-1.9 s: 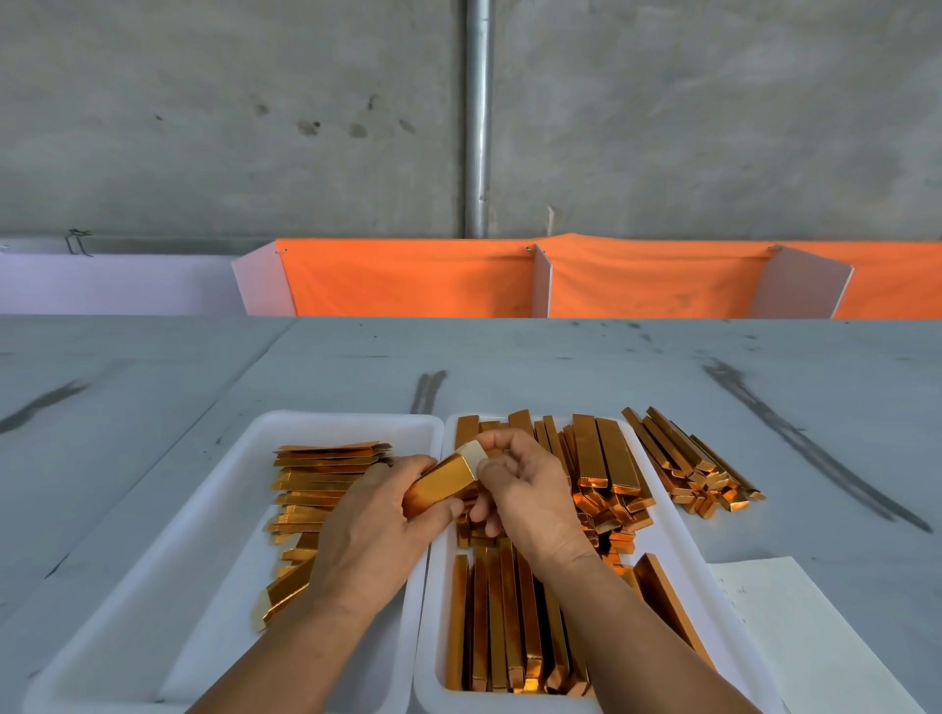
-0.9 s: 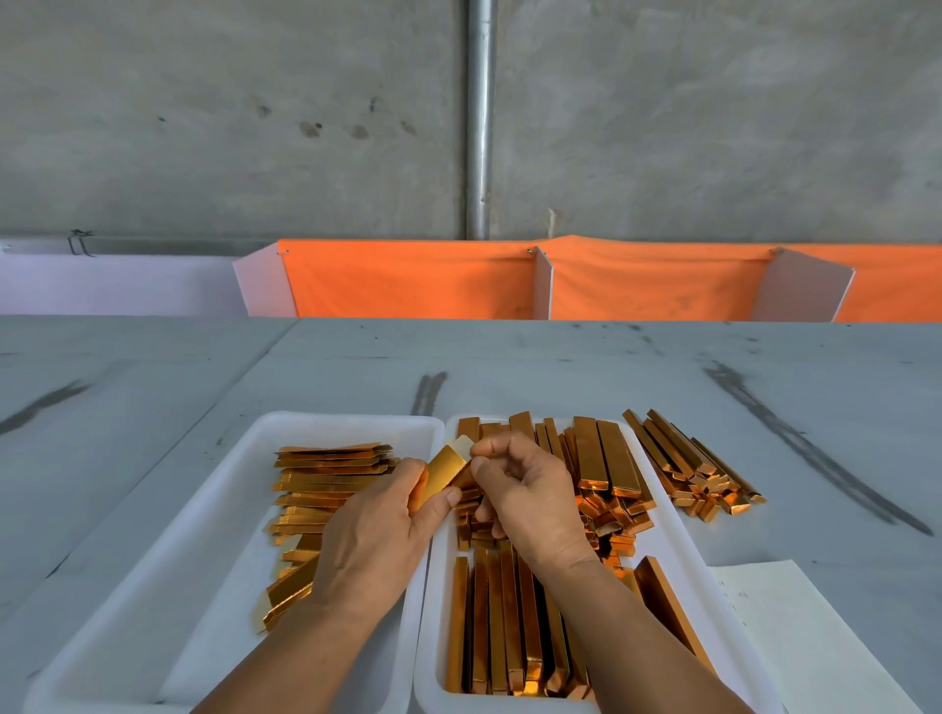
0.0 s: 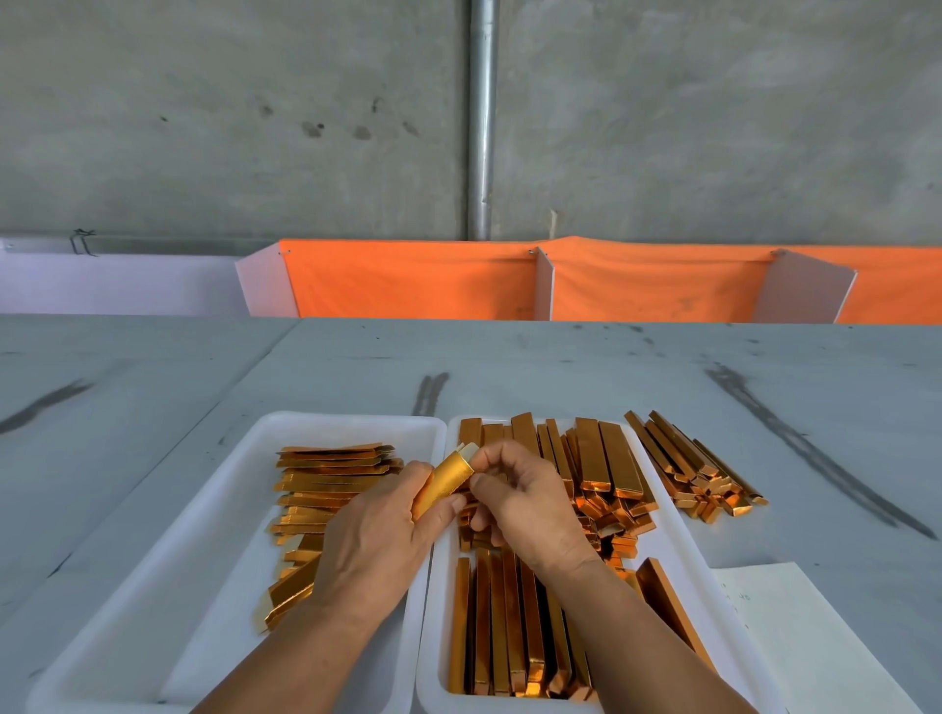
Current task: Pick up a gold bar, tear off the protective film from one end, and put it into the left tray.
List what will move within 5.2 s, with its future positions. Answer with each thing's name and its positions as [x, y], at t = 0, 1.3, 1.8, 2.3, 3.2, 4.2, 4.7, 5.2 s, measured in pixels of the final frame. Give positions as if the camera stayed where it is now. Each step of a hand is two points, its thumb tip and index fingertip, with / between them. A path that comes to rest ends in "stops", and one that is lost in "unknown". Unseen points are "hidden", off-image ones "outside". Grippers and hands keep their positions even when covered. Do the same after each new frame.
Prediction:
left hand: [465, 496]/[437, 490] [472, 507]/[451, 496] [474, 502]/[459, 451] [471, 501]/[458, 439] [470, 497]/[458, 442] [475, 505]/[459, 452] [475, 508]/[458, 471] [470, 510]/[453, 474]
right hand: [474, 477]/[464, 474] [483, 458]/[469, 465] [465, 460]/[466, 466] [508, 456]/[485, 452] [473, 454]/[471, 459] [480, 457]/[481, 462] [480, 462]/[481, 463] [477, 473]/[477, 474]

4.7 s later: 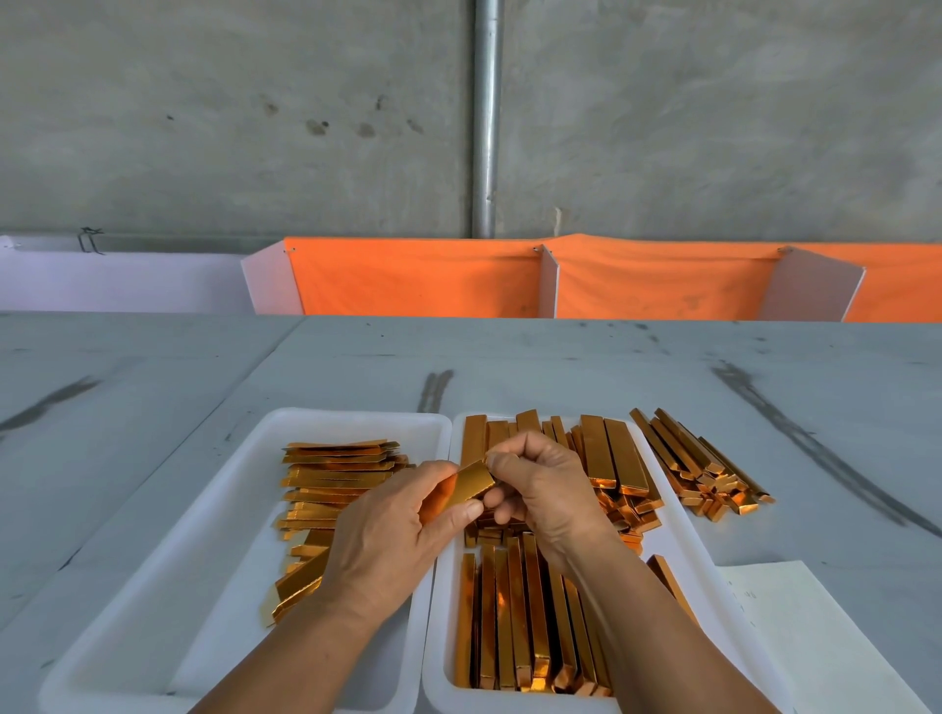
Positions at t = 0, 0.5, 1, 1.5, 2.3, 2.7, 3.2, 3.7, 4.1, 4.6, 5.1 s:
gold foil bar-shaped box: [449, 495] [444, 499] [442, 502] [443, 501] [438, 496] [436, 486] [434, 487] [434, 487] [434, 485] [446, 481] [496, 545]
left hand: [481, 504]/[463, 467] [475, 507]/[458, 471] [474, 508]/[458, 477] [473, 509]/[456, 475] [470, 500]/[451, 468] [466, 487]/[446, 464] [465, 485]/[445, 465] [465, 486]/[448, 461] [467, 486]/[449, 460] [468, 489]/[454, 454] [427, 457]/[419, 439]
right hand: [485, 459]/[486, 460] [482, 470]/[482, 470] [479, 476]/[478, 473] [479, 478]/[477, 475] [478, 472]/[469, 465] [475, 460]/[463, 454] [467, 464]/[462, 446] [470, 463]/[462, 436] [468, 461]/[462, 436] [483, 451]/[472, 435] [490, 469]/[471, 473]

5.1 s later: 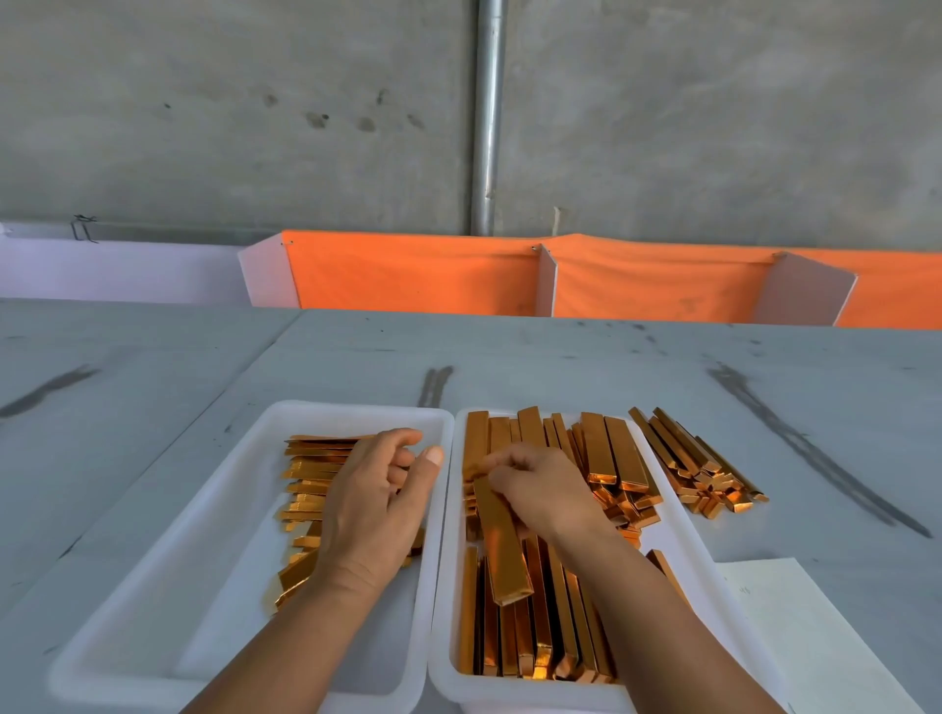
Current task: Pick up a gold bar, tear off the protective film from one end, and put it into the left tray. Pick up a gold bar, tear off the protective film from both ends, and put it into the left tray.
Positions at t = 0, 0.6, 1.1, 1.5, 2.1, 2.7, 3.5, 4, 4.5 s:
gold foil bar-shaped box: [500, 537] [487, 591] [499, 594] stops
gold foil bar-shaped box: hidden [340, 546] [342, 542] [349, 538] [416, 479] [413, 503] [437, 473] [439, 473] [454, 467]
left hand: [434, 450]/[425, 432] [361, 428]/[373, 413] [389, 554]/[376, 514] [389, 542]/[375, 513] [431, 422]/[461, 440] [451, 451]/[467, 460] [462, 461]/[465, 447] [456, 449]/[473, 465] [447, 430]/[443, 421]
right hand: [494, 464]/[476, 467] [485, 519]/[484, 527] [465, 461]/[463, 481] [460, 462]/[454, 480] [477, 437]/[461, 438] [471, 434]/[455, 423] [476, 419]/[493, 394] [492, 411]/[484, 408] [510, 419]/[502, 430]

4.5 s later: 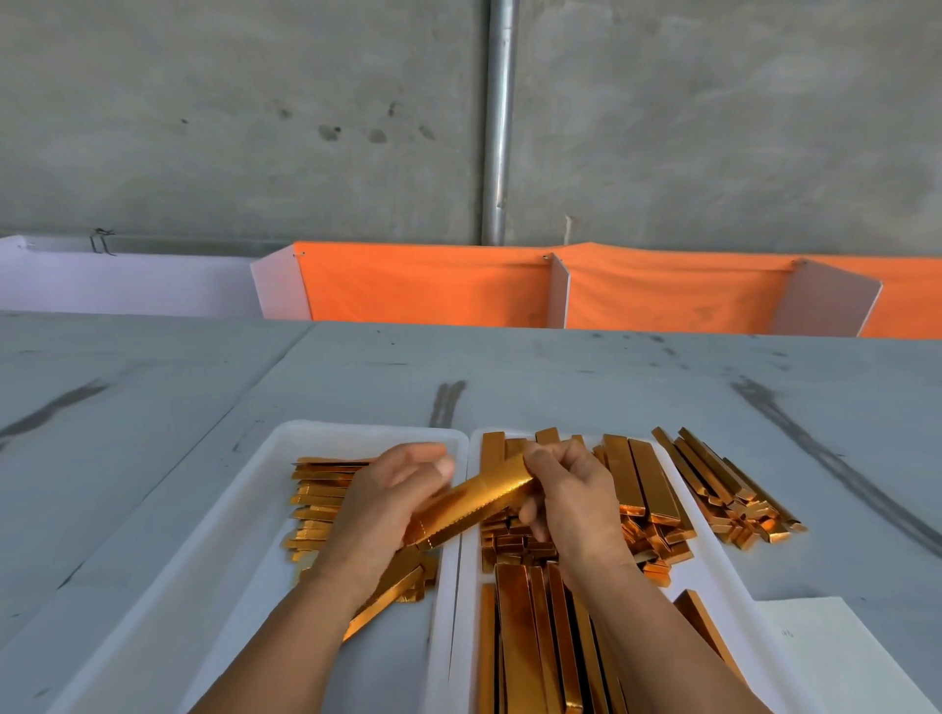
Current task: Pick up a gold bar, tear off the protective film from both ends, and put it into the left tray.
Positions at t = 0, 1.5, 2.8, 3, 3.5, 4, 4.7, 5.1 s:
gold foil bar-shaped box: [471, 501] [448, 505] stops
left hand: [463, 460]/[458, 448] [496, 515]/[474, 509] [488, 501]/[468, 480] [490, 501]/[474, 477] [494, 507]/[477, 474] [492, 508]/[478, 478] [489, 500]/[476, 464] [488, 495]/[473, 462]
right hand: [529, 445]/[520, 457] [481, 465]/[477, 459] [491, 473]/[474, 476] [500, 463]/[479, 468] [495, 469]/[489, 462] [497, 472]/[487, 463] [497, 476]/[470, 469] [490, 476]/[468, 456]

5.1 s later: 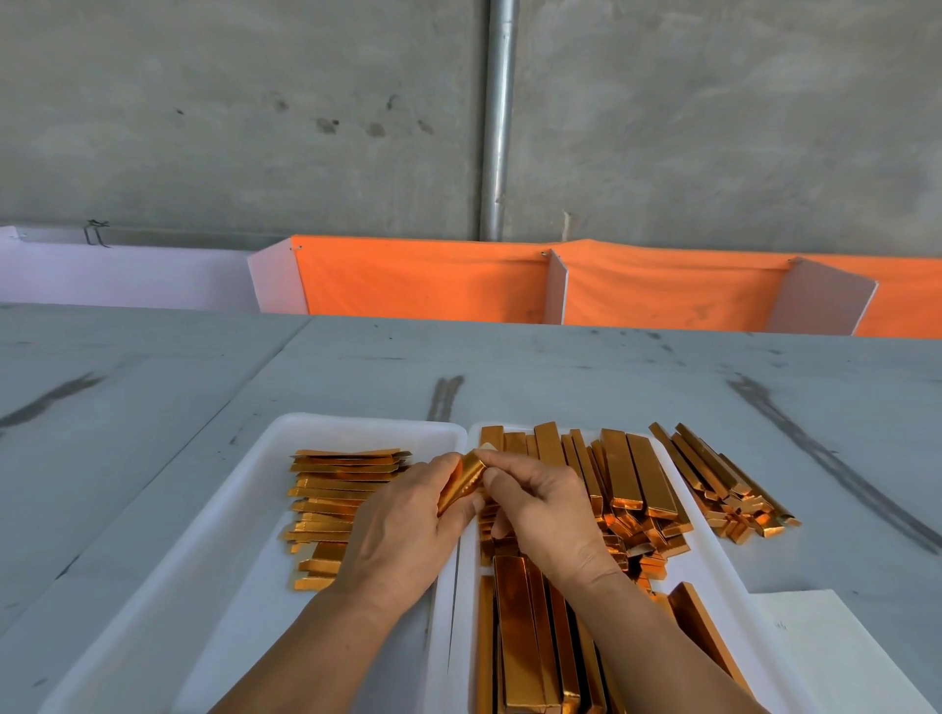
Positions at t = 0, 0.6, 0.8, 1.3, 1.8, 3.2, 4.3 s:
left hand: [487, 488]/[472, 455] [494, 493]/[478, 456] [495, 492]/[480, 450] [496, 496]/[484, 457] [500, 502]/[488, 461] [496, 502]/[485, 461] [481, 483]/[460, 440]
right hand: [489, 469]/[467, 450] [530, 446]/[506, 437] [509, 451]/[487, 458] [491, 453]/[483, 466] [497, 457]/[493, 467] [500, 467]/[484, 467] [479, 475]/[468, 455]

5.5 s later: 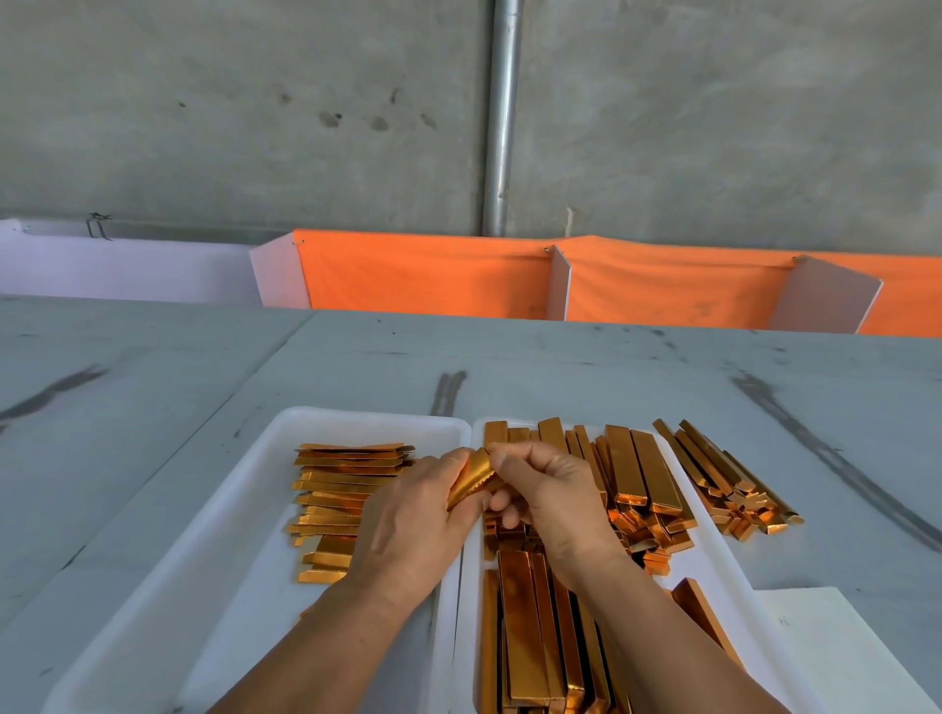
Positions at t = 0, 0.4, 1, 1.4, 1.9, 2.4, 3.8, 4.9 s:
gold foil bar-shaped box: [456, 487] [455, 484] [452, 485] [457, 487] [456, 486] [474, 437] [449, 468] [466, 486]
left hand: [490, 481]/[476, 435] [486, 478]/[472, 433] [486, 476]/[464, 427] [489, 480]/[473, 431] [487, 478]/[473, 429] [469, 463]/[427, 397] [482, 475]/[439, 491] [507, 493]/[486, 454]
right hand: [494, 456]/[481, 455] [497, 456]/[485, 447] [488, 467]/[479, 464] [491, 460]/[489, 458] [485, 465]/[483, 466] [537, 431]/[528, 435] [489, 458]/[483, 449] [505, 460]/[490, 469]

